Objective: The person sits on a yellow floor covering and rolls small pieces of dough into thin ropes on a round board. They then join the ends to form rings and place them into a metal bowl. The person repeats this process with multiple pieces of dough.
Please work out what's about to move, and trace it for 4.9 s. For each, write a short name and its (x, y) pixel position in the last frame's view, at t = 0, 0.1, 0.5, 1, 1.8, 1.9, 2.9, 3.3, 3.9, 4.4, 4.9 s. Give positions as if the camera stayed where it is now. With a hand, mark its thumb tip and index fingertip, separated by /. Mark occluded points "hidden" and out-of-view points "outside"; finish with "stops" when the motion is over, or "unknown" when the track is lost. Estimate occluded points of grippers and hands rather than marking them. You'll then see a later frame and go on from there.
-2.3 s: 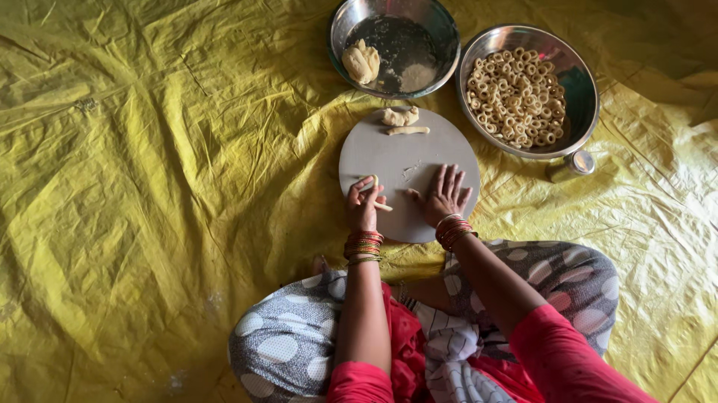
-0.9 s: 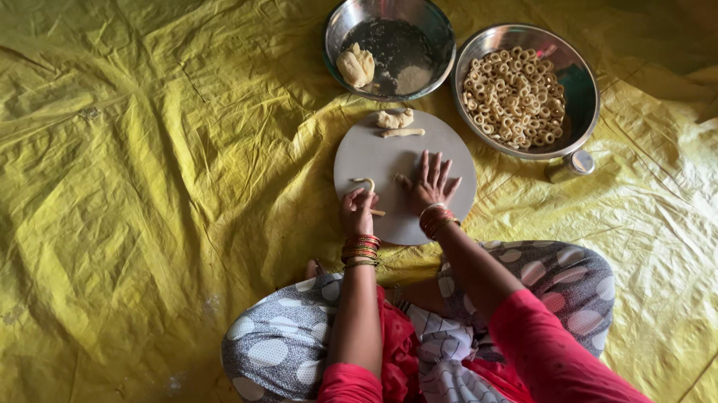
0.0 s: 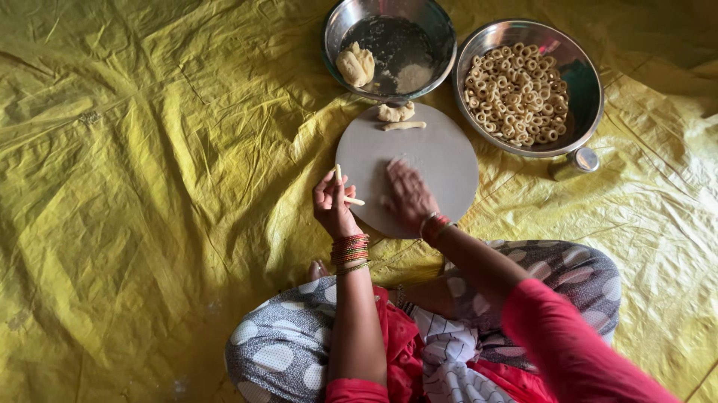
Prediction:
long thin dough rope: (342, 191) (343, 192) (344, 193) (391, 168) (403, 190) (404, 187) (411, 193) stops
tiny dough piece: hidden (371, 174) hidden hidden (393, 212) (393, 212) (404, 198) (408, 191) (385, 218) stops
left hand: (339, 182)/(330, 174) (338, 182)/(330, 174) (341, 184)/(332, 175) (385, 183)/(382, 162) (378, 195)/(373, 189) (375, 194)/(369, 184) (493, 315)/(481, 291) (480, 320)/(481, 312) (389, 337)/(401, 328) outside/(337, 362) (395, 332)/(394, 323)
right hand: (384, 197)/(393, 164) (384, 226)/(377, 197) (377, 197)/(396, 160) (419, 193)/(414, 187) (432, 187)/(431, 182) (434, 183)/(432, 176) (466, 160)/(459, 152) (460, 219)/(445, 197) (479, 246)/(470, 232) (428, 264)/(418, 259) (451, 276)/(440, 267)

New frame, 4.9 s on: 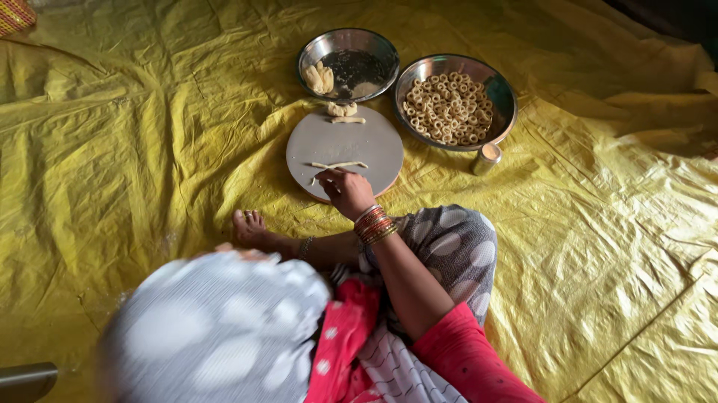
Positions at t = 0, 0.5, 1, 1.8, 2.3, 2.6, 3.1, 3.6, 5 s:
long thin dough rope: (339, 165) (339, 165) (339, 165) (339, 165) (339, 165) (339, 165) (339, 165) (339, 165) (354, 159)
left hand: (279, 223)/(288, 228) (274, 216)/(275, 224) (232, 233)/(230, 246) (276, 215)/(265, 218) (247, 213)/(237, 216) (243, 222)/(237, 222) (218, 245)/(216, 247) (215, 307)/(212, 312) (320, 170)/(317, 167)
right hand: (323, 184)/(317, 178) (338, 194)/(334, 179) (409, 247)/(388, 221) (332, 229)/(332, 221) (324, 273)/(325, 267) (311, 281)/(297, 273) (314, 270)/(313, 269) (347, 257)/(335, 243) (372, 150)/(371, 146)

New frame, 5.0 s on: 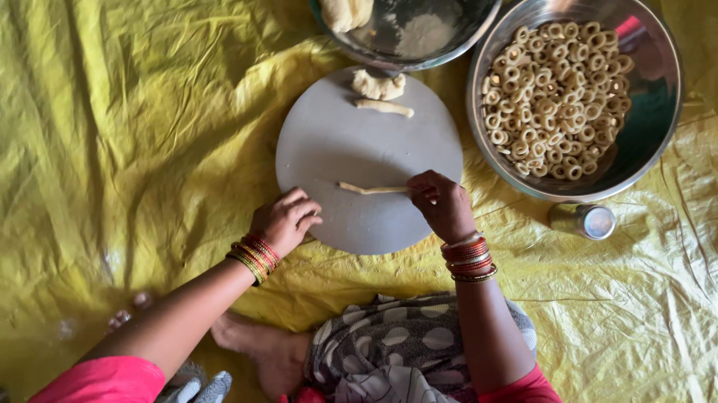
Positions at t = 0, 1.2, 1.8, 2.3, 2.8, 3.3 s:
left hand: (319, 219)/(315, 213) (337, 199)/(337, 200) (354, 192)/(356, 188) (366, 196)/(362, 193) stops
right hand: (413, 192)/(413, 183) (415, 199)/(417, 187) (410, 188)/(419, 174) (414, 175)/(418, 170) (413, 175)/(416, 166) (397, 182)/(398, 175)

